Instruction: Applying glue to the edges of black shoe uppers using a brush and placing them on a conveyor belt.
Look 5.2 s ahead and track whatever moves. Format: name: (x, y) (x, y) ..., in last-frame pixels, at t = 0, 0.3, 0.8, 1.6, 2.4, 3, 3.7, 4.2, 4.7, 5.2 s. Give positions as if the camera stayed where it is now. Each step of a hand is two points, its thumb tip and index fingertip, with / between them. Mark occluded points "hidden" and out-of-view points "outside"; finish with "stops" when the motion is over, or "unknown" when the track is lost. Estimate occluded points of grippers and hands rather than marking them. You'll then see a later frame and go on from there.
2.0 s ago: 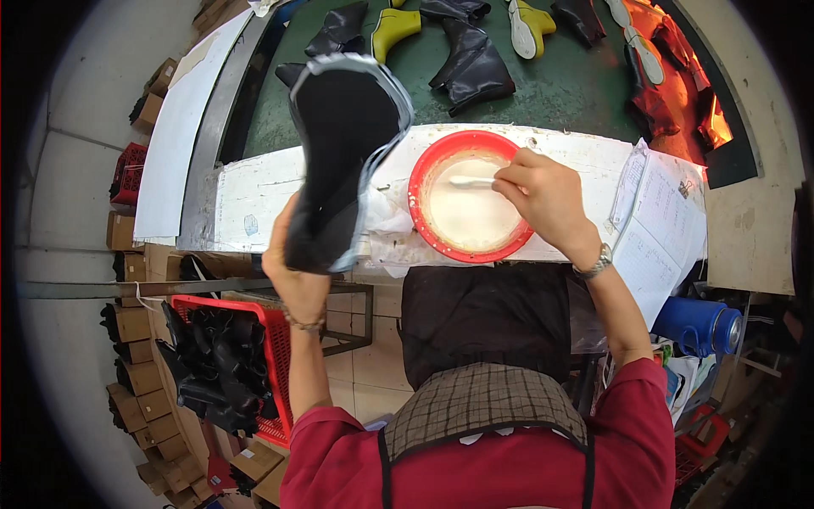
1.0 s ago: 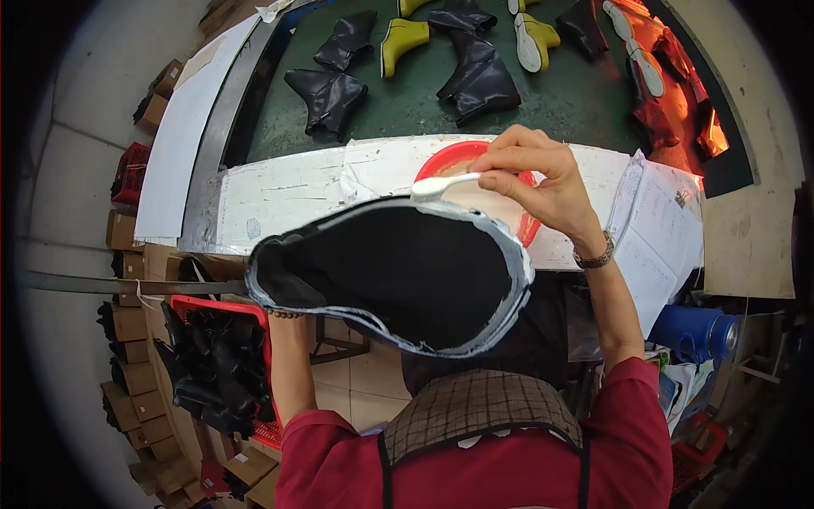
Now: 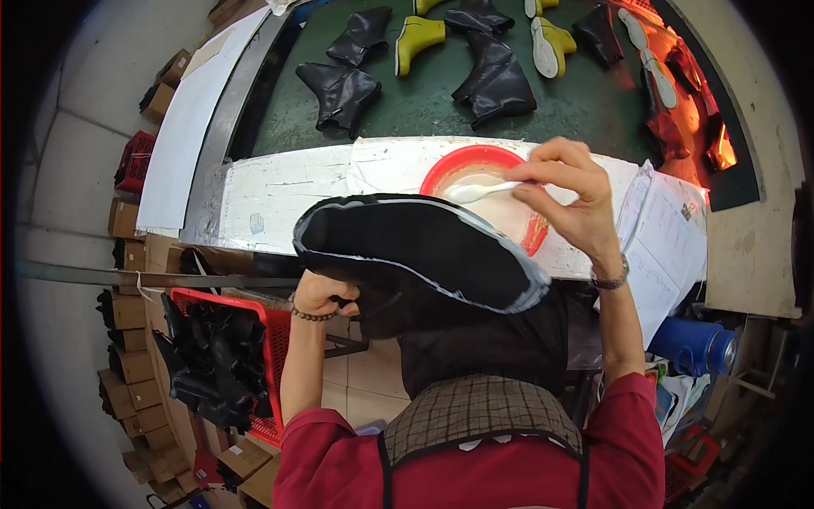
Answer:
white glue brush: (493, 190) (509, 202) (475, 195) (579, 171) (580, 190) (578, 185) (579, 179) (584, 175) stops
black shoe upper: (417, 261) (422, 265) (469, 287) (285, 184) (288, 150) (288, 150) (288, 150) (259, 154) (269, 107) (274, 104)
black shoe upper: (340, 95) (340, 95) (340, 95) (340, 95) (340, 95) (354, 100) (375, 82) stops
black shoe upper: (360, 37) (360, 37) (360, 37) (360, 37) (377, 28) (391, 10) stops
left hand: (350, 297)/(367, 244) (360, 292)/(361, 217) (393, 305)/(425, 245) (286, 231)/(271, 213) (372, 65)/(353, 43) (327, 108)/(311, 87) (282, 175)/(272, 142) (275, 195)/(258, 173) (258, 137)/(260, 119) (278, 143)/(273, 117)
right hand: (522, 191)/(519, 174) (522, 205)/(518, 191) (506, 189)/(499, 175) (583, 178)/(576, 179) (580, 204)/(579, 200) (574, 201)/(577, 195) (574, 196)/(579, 188) (579, 191)/(581, 183) stops

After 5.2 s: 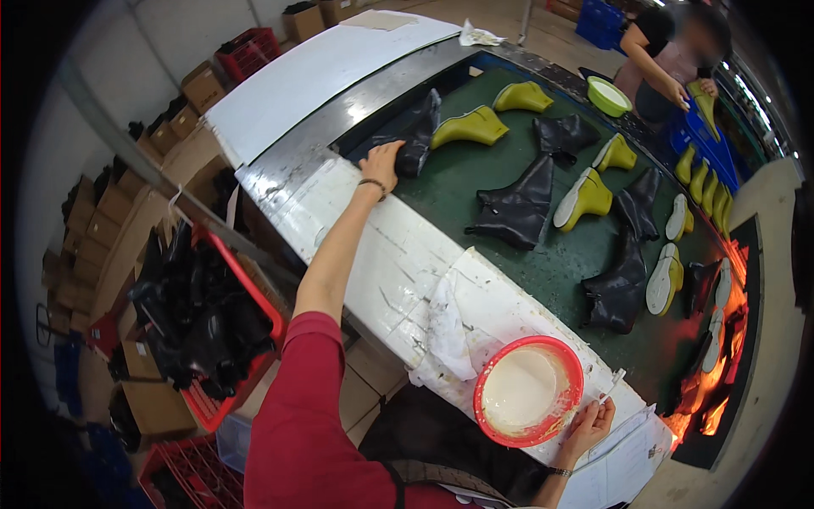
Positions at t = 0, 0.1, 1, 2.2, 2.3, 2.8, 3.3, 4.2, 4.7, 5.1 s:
white glue brush: (608, 392) (609, 392) (607, 391) (612, 402) (612, 401) (613, 382) (614, 377) (607, 382) (527, 372) (569, 413)
black shoe upper: (410, 134) (411, 135) (399, 123) (473, 95) (478, 92) (477, 101) stops
black shoe upper: hidden hidden hidden hidden hidden (196, 370) (216, 342) (377, 309) (394, 277) (469, 373)
left hand: (386, 170)/(400, 143) (394, 169)/(407, 143) (367, 135)/(369, 117) (459, 116)/(443, 111) (468, 114)/(453, 104) (428, 310)/(449, 299) (178, 354)/(166, 350) (353, 299)/(355, 239) (393, 256)/(384, 221) (449, 339)/(447, 318)
right hand: (597, 401)/(603, 395) (598, 401)/(604, 395) (597, 403)/(602, 397) (594, 406)/(594, 408) (595, 402)/(596, 404) (603, 392)/(606, 384) (603, 386)/(605, 379) (601, 397)/(596, 389) (531, 386)/(533, 387) (575, 421)/(580, 416)

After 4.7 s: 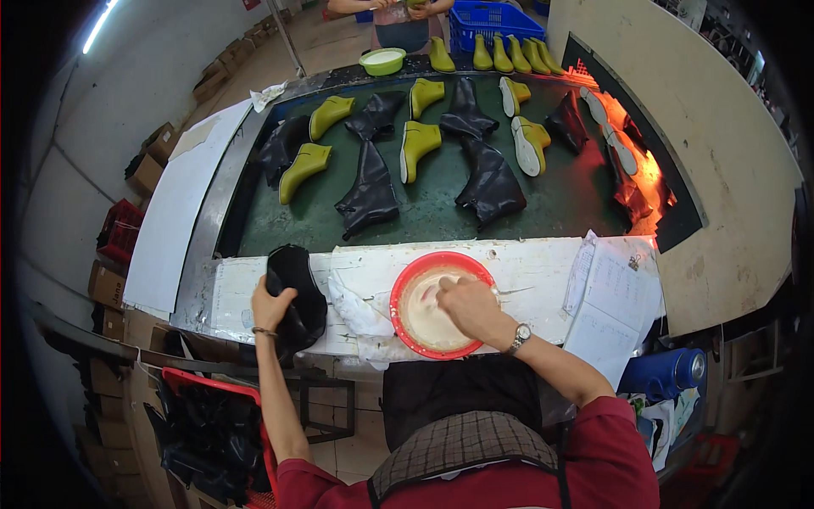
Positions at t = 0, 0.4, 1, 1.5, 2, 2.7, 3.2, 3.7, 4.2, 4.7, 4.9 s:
white glue brush: (443, 293) (495, 293) (457, 291) (404, 274) (461, 296) (497, 283) (471, 278) (480, 243) (461, 307) (449, 313) (443, 334)
black shoe upper: (296, 299) (340, 308) (369, 322) (363, 353) (313, 292) (299, 286) (362, 260) (393, 287) (393, 267) (370, 256) (374, 259)
left hand: (293, 289)/(275, 272) (333, 303)/(327, 292) (363, 317)/(358, 306) (370, 351)/(370, 323) (346, 314)/(295, 271) (312, 328)/(281, 292) (359, 322)/(315, 287) (378, 354)/(334, 312) (378, 327)/(331, 295) (356, 311)/(315, 287) (357, 298)/(314, 271)
right hand: (455, 300)/(458, 299) (506, 295)/(507, 288) (468, 294)/(466, 280) (424, 268)/(417, 258) (477, 294)/(475, 289) (514, 290)/(514, 276) (490, 286)/(488, 273) (490, 249)/(491, 233) (478, 304)/(475, 295) (465, 318)/(462, 301) (463, 337)/(459, 321)

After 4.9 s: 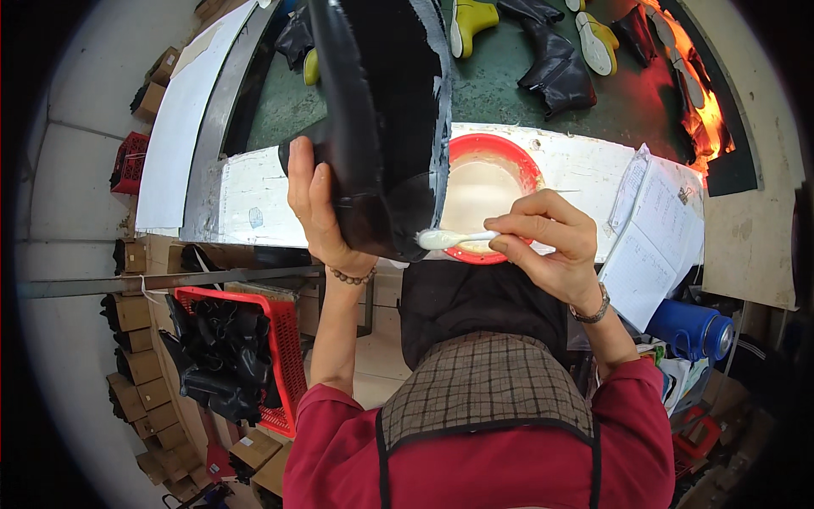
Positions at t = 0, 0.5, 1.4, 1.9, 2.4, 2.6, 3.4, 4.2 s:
white glue brush: (473, 237) (508, 189) (462, 161) (456, 152) (575, 148) (580, 156) (581, 153) (571, 158)
black shoe upper: (382, 134) (345, 154) (415, 251) (450, 260) (300, 151) (276, 100) (297, 93) (297, 93)
black shoe upper: hidden hidden hidden hidden hidden hidden (201, 385) (204, 290)
left hand: (363, 189)/(306, 157) (309, 213)/(283, 180) (344, 272)/(348, 218) (374, 278)/(399, 237) (293, 201)/(285, 176) (270, 134)/(255, 121) (191, 369)/(174, 383) (175, 297)/(160, 290)
right hand: (497, 242)/(494, 222) (513, 189)/(518, 189) (489, 162)/(486, 148) (475, 154)/(468, 137) (576, 159)/(570, 158) (581, 169)/(574, 173) (581, 164)/(576, 165) (568, 172)/(565, 171)

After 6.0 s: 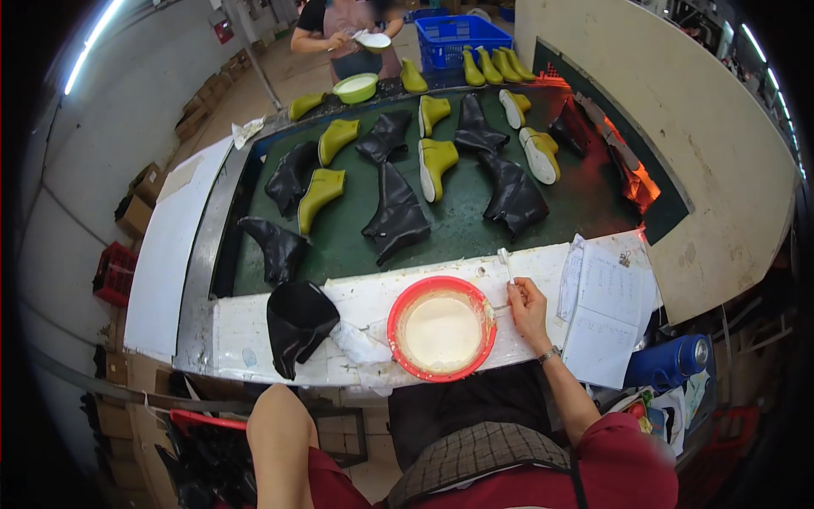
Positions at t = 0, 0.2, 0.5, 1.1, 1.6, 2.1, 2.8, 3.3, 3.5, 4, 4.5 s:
white glue brush: (509, 272) (523, 266) (460, 302) (461, 301) (458, 310) (495, 306) (487, 309) (494, 310) (500, 308) (442, 301) (445, 310)
black shoe upper: (300, 324) (300, 324) (300, 324) (310, 319) (289, 317) (311, 324) (284, 328) (278, 329) (297, 341) (387, 378) (365, 367)
right hand: (511, 286)/(510, 285) (514, 280)/(507, 276) (477, 299)/(474, 293) (472, 314)/(472, 312) (472, 317)/(473, 314) (505, 313)/(506, 298) (498, 314)/(499, 303) (506, 317)/(504, 306) (514, 312)/(513, 303) (461, 301)/(457, 288) (456, 312)/(451, 300)

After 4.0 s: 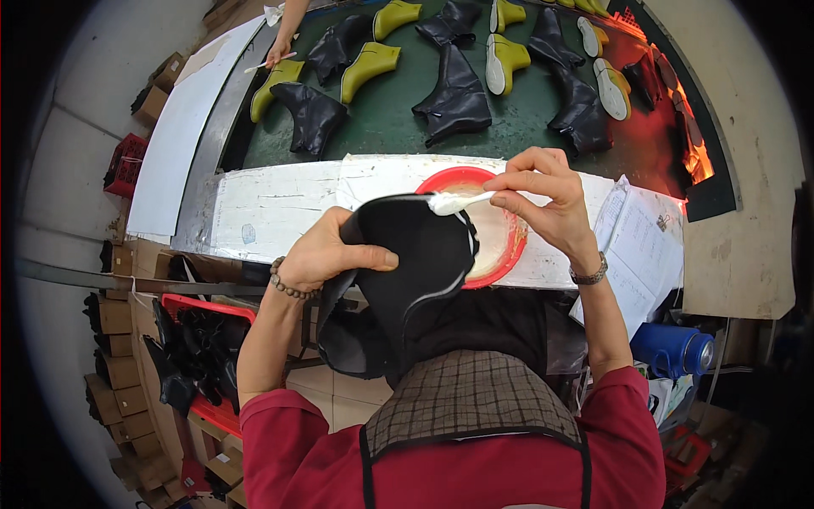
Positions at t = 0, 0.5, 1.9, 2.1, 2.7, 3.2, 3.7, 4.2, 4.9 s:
white glue brush: (476, 199) (476, 210) (477, 235) (494, 228) (504, 200) (511, 205) (501, 181) (505, 197) (505, 202)
black shoe upper: (397, 277) (373, 258) (318, 210) (309, 201) (409, 230) (418, 239) (420, 250) (362, 217) (361, 209)
left hand: (392, 260)/(394, 247) (367, 238)/(367, 227) (326, 264)/(303, 220) (317, 254)/(302, 228) (372, 305)/(375, 266) (372, 315)/(381, 280) (369, 319)/(376, 280) (363, 298)/(361, 282) (366, 294)/(365, 278)
right hand: (498, 204)/(496, 187) (488, 215)/(487, 200) (491, 235)/(492, 230) (509, 231)/(511, 226) (522, 209)/(519, 197) (531, 208)/(530, 193) (517, 190)/(517, 181) (519, 208)/(523, 201) (516, 221)/(517, 205)

